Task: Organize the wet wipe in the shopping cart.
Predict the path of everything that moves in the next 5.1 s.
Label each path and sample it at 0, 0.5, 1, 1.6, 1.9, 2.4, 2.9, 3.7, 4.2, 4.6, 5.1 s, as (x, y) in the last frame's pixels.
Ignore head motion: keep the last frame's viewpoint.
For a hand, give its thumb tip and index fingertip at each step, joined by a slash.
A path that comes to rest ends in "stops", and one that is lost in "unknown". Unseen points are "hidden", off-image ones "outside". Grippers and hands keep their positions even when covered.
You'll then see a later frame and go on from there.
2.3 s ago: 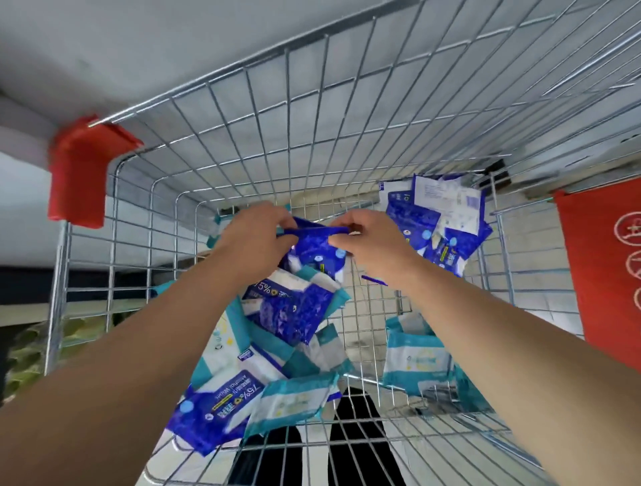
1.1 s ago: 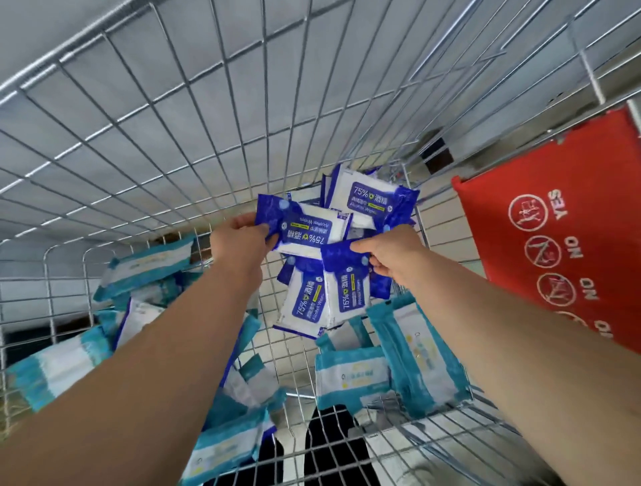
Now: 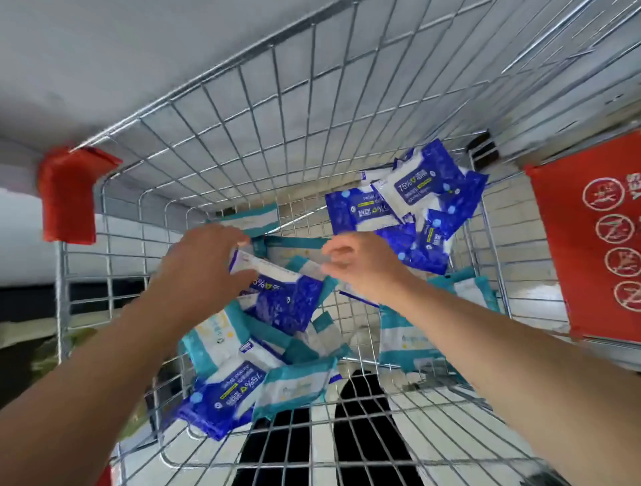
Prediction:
teal wet wipes pack: (216, 339) (205, 328) (210, 344) (228, 350) (235, 349) (230, 330) (335, 287) (415, 354) (409, 356) stops
teal wet wipes pack: (294, 387) (294, 387) (294, 387) (294, 394) (306, 348) (312, 302) (446, 284) (514, 355) (464, 334) stops
blue alcohol wipes pack: hidden hidden hidden hidden hidden hidden hidden (337, 299) (337, 299) (332, 299) (305, 293)
bunch of blue alcohol wipes packs: (275, 291) (275, 291) (275, 291) (275, 291) (275, 291) (275, 291) (275, 291) (275, 291) (275, 291) (275, 291) (225, 303)
left hand: (257, 271)/(247, 238) (204, 323)/(196, 287) (203, 345)/(197, 315) (224, 342)/(233, 292) (231, 346)/(236, 305) (223, 321)/(225, 290) (334, 288)/(325, 259) (411, 326)/(396, 306) (312, 372)/(315, 343) (294, 342)/(297, 336) (198, 298)/(191, 274)
right hand: (322, 267)/(321, 254) (281, 303)/(287, 291) (275, 327)/(273, 317) (311, 376)/(304, 366) (323, 330)/(322, 323) (316, 294)/(317, 280) (440, 269)/(435, 256) (464, 332)/(476, 297) (354, 310)/(355, 283) (341, 305)/(350, 300) (315, 300)/(319, 289)

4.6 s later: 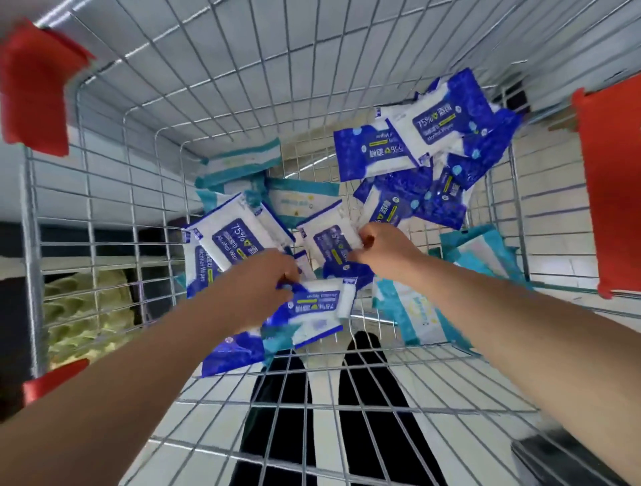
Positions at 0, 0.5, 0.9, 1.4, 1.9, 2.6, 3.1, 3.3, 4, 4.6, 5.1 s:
blue alcohol wipes pack: (335, 246) (307, 236) (274, 230) (401, 135) (483, 105) (499, 98) stops
bunch of blue alcohol wipes packs: (235, 240) (215, 234) (191, 238) (264, 159) (414, 125) (456, 109) (451, 116) stops
bunch of teal wet wipes packs: (240, 162) (240, 162) (240, 162) (240, 162) (240, 162) (240, 162) (240, 162) (240, 162) (232, 161) (234, 168) (221, 142)
teal wet wipes pack: hidden hidden hidden hidden (249, 198) (249, 198) (249, 198) (249, 198) (287, 153) (282, 192) (331, 151)
left hand: (292, 287)/(296, 281) (188, 232)/(181, 206) (162, 233)/(160, 211) (231, 169)/(223, 142) (389, 141)/(379, 139) (429, 115)/(391, 132) (236, 202)/(224, 168) (244, 206)/(230, 174) (223, 162)/(201, 161) (228, 169)/(215, 160) (207, 149)/(175, 127)
right hand: (345, 254)/(355, 250) (317, 244)/(322, 234) (280, 245)/(281, 226) (400, 162)/(387, 150) (497, 137)/(491, 142) (488, 125)/(488, 132) (332, 185)/(342, 177) (298, 200)/(302, 181) (300, 159)/(295, 156) (294, 209)/(295, 195) (338, 174)/(339, 160)

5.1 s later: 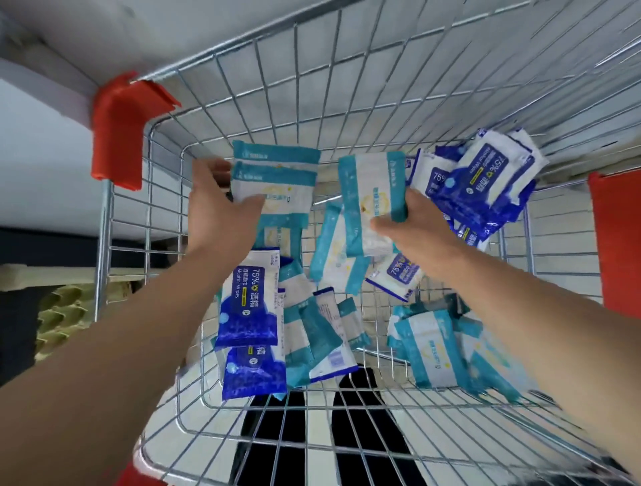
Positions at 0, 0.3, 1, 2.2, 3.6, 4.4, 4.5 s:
bunch of teal wet wipes packs: (273, 185) (379, 275) (415, 323) hidden (411, 319) stops
teal wet wipes pack: (373, 202) (467, 250) (485, 338) (489, 335) stops
blue alcohol wipes pack: (249, 299) (249, 299) (249, 299) (246, 284) (435, 182) stops
blue alcohol wipes pack: (330, 339) (330, 339) (330, 339) (329, 347) (498, 157) (498, 152) (498, 152)
left hand: (258, 189)/(232, 166) (369, 270)/(363, 258) (434, 352)/(399, 299) (246, 301)/(232, 294) (429, 192)/(437, 187) (382, 216)/(363, 216) (334, 252)/(319, 237)
right hand: (373, 221)/(374, 207) (467, 271)/(460, 249) (492, 371)/(487, 296) (333, 309)/(324, 297) (527, 190)/(519, 190) (452, 227)/(459, 231) (410, 250)/(414, 247)

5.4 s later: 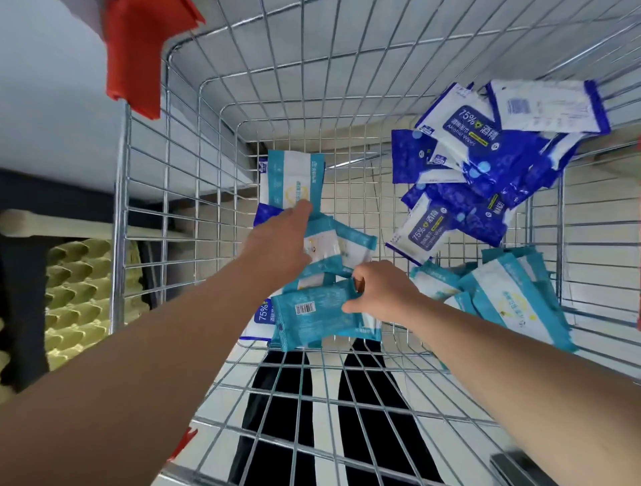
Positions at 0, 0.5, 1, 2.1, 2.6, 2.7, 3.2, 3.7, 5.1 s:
bunch of teal wet wipes packs: (322, 243) (293, 239) (311, 258) (508, 289) (429, 300) (420, 299) (407, 303) (393, 305) (393, 305)
teal wet wipes pack: (316, 313) (324, 310) (357, 295) (522, 341) (517, 338) (517, 340) (519, 341) (508, 340) (508, 340)
teal wet wipes pack: (295, 180) (295, 180) (295, 180) (295, 180) (295, 180) (295, 180) (295, 180) (295, 180) (335, 213)
left hand: (310, 252)/(308, 216) (294, 236)/(289, 233) (313, 275)/(303, 251) (520, 289)/(524, 280) (425, 290)/(416, 260) (415, 284)/(404, 254) (412, 321)/(377, 278) (324, 253)/(309, 240) (289, 194)/(285, 193)
right hand: (344, 307)/(356, 290) (348, 302)/(356, 287) (376, 291)/(389, 280) (545, 337)/(542, 309) (540, 337)/(531, 302) (538, 340)/(530, 306) (525, 335)/(545, 303) (420, 262)/(420, 240) (350, 191)/(351, 184)

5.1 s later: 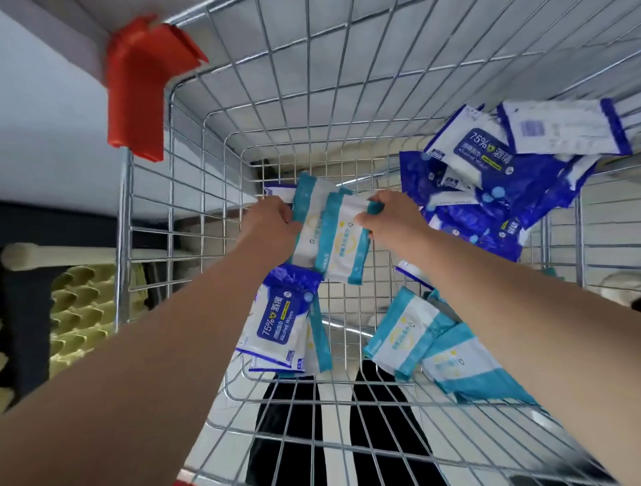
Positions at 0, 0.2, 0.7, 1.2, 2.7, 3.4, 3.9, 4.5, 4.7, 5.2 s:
teal wet wipes pack: (312, 215) (318, 194) (371, 289) (383, 334) (378, 337) stops
teal wet wipes pack: (344, 238) (342, 220) (416, 303) (438, 348) (430, 346) stops
bunch of blue alcohol wipes packs: hidden hidden (314, 218) (314, 218) (287, 238) (355, 205) (515, 152) (578, 110) stops
blue alcohol wipes pack: hidden hidden (281, 211) (281, 211) (347, 234) (439, 195) (618, 121) outside (638, 119) (619, 133)
left hand: (296, 221)/(292, 221) (305, 199)/(301, 201) (377, 292)/(369, 273) (380, 327)/(367, 312) (284, 225)/(274, 210) (360, 183)/(338, 161) (522, 159)/(481, 161) (515, 131)/(511, 154) (525, 132)/(505, 161) (299, 308)/(286, 275)
right hand: (359, 215)/(359, 208) (356, 202)/(361, 195) (415, 280)/(430, 267) (434, 326)/(447, 303) (356, 234)/(369, 225) (432, 206)/(431, 194) (629, 153)/(606, 162) (626, 128)/outside (621, 130)/(614, 128) (369, 291)/(368, 287)

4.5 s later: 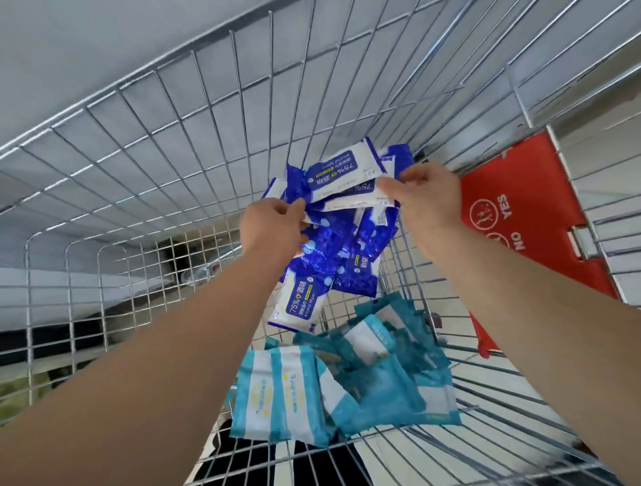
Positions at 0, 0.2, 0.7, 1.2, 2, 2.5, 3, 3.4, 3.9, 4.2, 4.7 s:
bunch of blue alcohol wipes packs: (335, 175) (336, 176) (334, 175) (334, 175) (334, 175) (331, 174) (322, 188) (309, 196) (293, 203) (290, 208) (267, 222)
blue alcohol wipes pack: (393, 165) (385, 173) (379, 183) (379, 183) (379, 183) (372, 184) (371, 170) (373, 174) (356, 181) (363, 178) (370, 188)
teal wet wipes pack: (192, 385) (192, 385) (192, 385) (230, 382) (256, 394) stops
left hand: (299, 198)/(301, 216) (303, 198)/(298, 222) (169, 389)/(157, 357) (205, 372)/(201, 365) (240, 353)/(224, 338) (281, 192)/(266, 189) (287, 201)/(283, 201) (307, 205)/(296, 198) (287, 210)/(278, 204) (282, 210)/(269, 208) (264, 235)/(254, 222)
right hand: (375, 181)/(397, 176) (375, 182)/(377, 179) (220, 357)/(220, 353) (229, 372)/(242, 366) (292, 324)/(290, 291) (364, 168)/(378, 170) (366, 176)/(370, 181) (385, 185)/(393, 172) (366, 193)/(376, 185) (370, 193)/(386, 178) (388, 196)/(398, 179)

